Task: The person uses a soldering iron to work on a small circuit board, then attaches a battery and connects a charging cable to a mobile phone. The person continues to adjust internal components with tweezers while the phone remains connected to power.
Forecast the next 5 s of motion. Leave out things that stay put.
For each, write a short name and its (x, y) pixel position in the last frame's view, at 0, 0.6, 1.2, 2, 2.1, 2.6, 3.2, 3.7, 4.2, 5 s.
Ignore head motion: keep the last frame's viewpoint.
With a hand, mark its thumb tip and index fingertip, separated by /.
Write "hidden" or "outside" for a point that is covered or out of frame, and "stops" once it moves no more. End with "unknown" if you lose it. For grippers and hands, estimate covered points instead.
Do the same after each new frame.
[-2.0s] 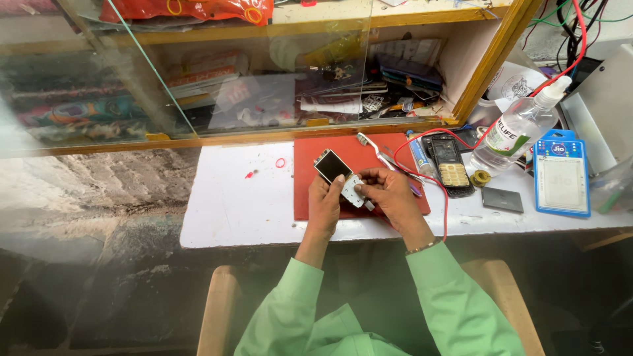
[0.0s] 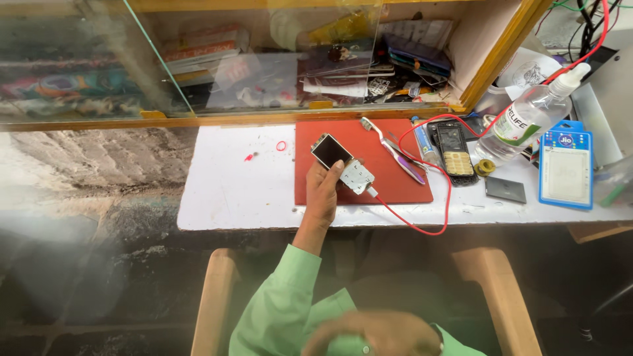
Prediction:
right hand: outside (360, 261)/(347, 265) (358, 261)/(347, 267) (357, 261)/(346, 267) (357, 261)/(346, 267) (357, 261)/(346, 267) (355, 261)/(345, 268) (352, 275)/(355, 271) (354, 193)/(354, 178) (355, 186)/(353, 173)

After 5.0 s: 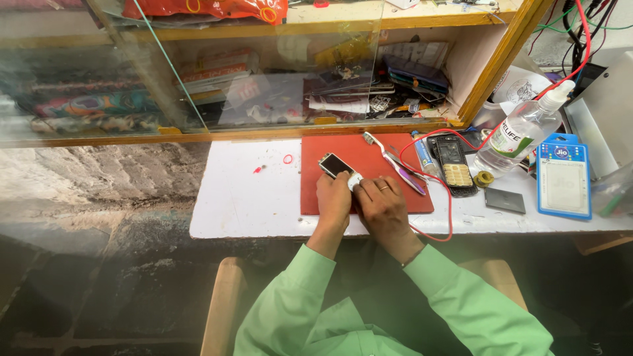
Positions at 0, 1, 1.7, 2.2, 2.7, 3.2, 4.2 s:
opened keypad phone board with screen and battery: (343, 173) (367, 177) (371, 181) (373, 183) (375, 185) (367, 181) (354, 166)
red charging cable: (449, 198) (417, 168) (417, 169) (435, 182) (443, 190) (452, 203) (446, 212)
left hand: (344, 173)/(346, 177) (374, 173)/(362, 160) (378, 178)/(369, 169) (382, 177)/(373, 174) (386, 184)/(376, 175) (378, 188)/(375, 197) (352, 172)/(353, 165)
right hand: (358, 196)/(357, 184) (391, 194)/(389, 184) (398, 198)/(395, 189) (398, 199)/(390, 192) (399, 202)/(395, 192) (383, 201)/(384, 195) (341, 261)/(343, 254)

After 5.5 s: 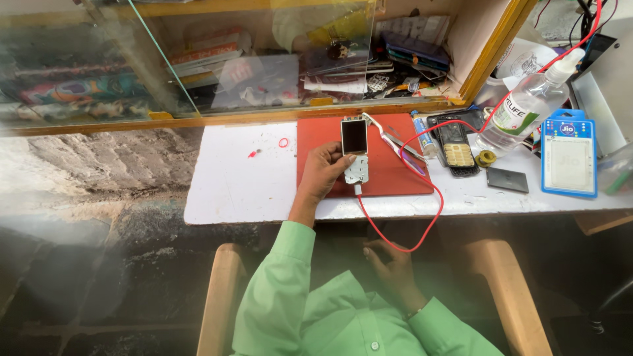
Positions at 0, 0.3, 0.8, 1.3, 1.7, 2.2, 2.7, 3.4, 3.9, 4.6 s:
right hand: (366, 251)/(367, 244) (368, 249)/(367, 243) (366, 250)/(366, 242) (367, 250)/(366, 241) (366, 250)/(366, 242) (366, 249)/(365, 241) (366, 248)/(366, 240) (367, 249)/(365, 240) (366, 248)/(365, 239) (438, 210)/(429, 210)

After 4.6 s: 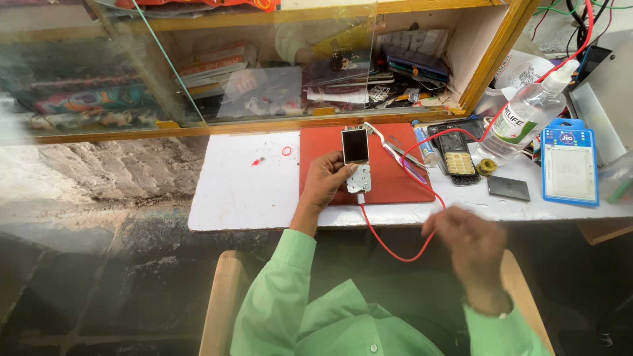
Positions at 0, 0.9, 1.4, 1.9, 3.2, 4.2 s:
metal tweezers: (407, 156) (433, 170) (491, 222) (431, 201) (332, 299) (401, 222)
right hand: (439, 217)/(430, 217) (445, 184)/(445, 169) (489, 229)/(475, 213) (416, 204)/(399, 207) (338, 313)/(327, 316) (394, 237)/(387, 233)

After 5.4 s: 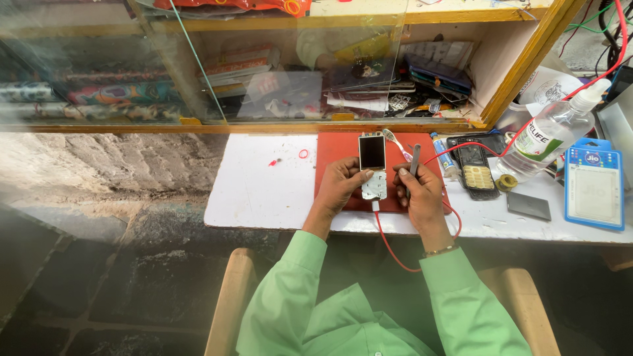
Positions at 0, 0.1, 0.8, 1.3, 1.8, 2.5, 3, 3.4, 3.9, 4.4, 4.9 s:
opened keypad phone board with screen and battery: (373, 166) (373, 166) (373, 166) (374, 166) (383, 159) (377, 165) (379, 161) (390, 163) (380, 160) (370, 157) (375, 159)
red charging cable: (460, 222) (460, 222) (460, 222) (460, 222) (460, 222) hidden hidden hidden hidden (476, 213) (462, 222)
left hand: (370, 172)/(373, 166) (370, 172)/(374, 165) (370, 172)/(373, 166) (371, 172)/(375, 165) (382, 163)/(384, 153) (384, 157)/(387, 154) (386, 156)/(388, 149) (392, 156)/(393, 145) (399, 155)/(391, 150) (379, 163)/(378, 167) (377, 167)/(378, 166)
right hand: (404, 171)/(397, 170) (403, 172)/(396, 171) (402, 172)/(396, 171) (403, 173)/(398, 171) (397, 154)/(390, 160) (376, 149)/(371, 154) (358, 149)/(355, 154) (347, 153)/(346, 157) (352, 150)/(353, 153) (370, 173)/(375, 176) (376, 188)/(383, 178)

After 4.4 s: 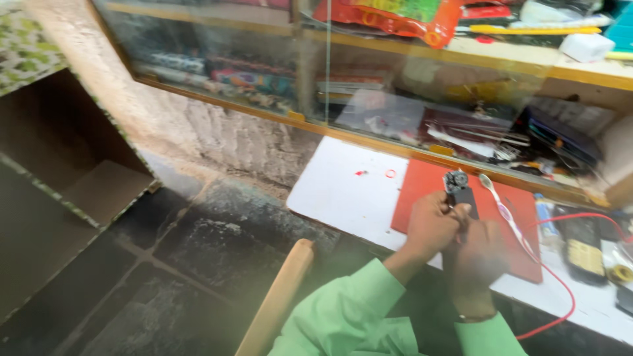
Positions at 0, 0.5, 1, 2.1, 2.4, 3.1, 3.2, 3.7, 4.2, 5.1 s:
opened keypad phone board with screen and battery: (460, 198) (468, 202) (472, 206) (457, 204) stops
red charging cable: (572, 297) (552, 301) (482, 330) (488, 337) stops
metal tweezers: hidden hidden (542, 260) (507, 243) (507, 236) (508, 236) (509, 237) (505, 246) (511, 245) (548, 248)
left hand: (468, 207)/(464, 211) (467, 210)/(467, 209) (470, 209)/(475, 191) (455, 205)/(459, 190) stops
right hand: (457, 214)/(461, 219) (460, 231)/(471, 223) (592, 255)/(547, 239) (480, 242)/(498, 237) (480, 240)/(497, 231) (492, 239)/(493, 232) (493, 240)/(496, 233) (483, 245)/(492, 239) (493, 244)/(506, 240) (530, 243)/(545, 241)

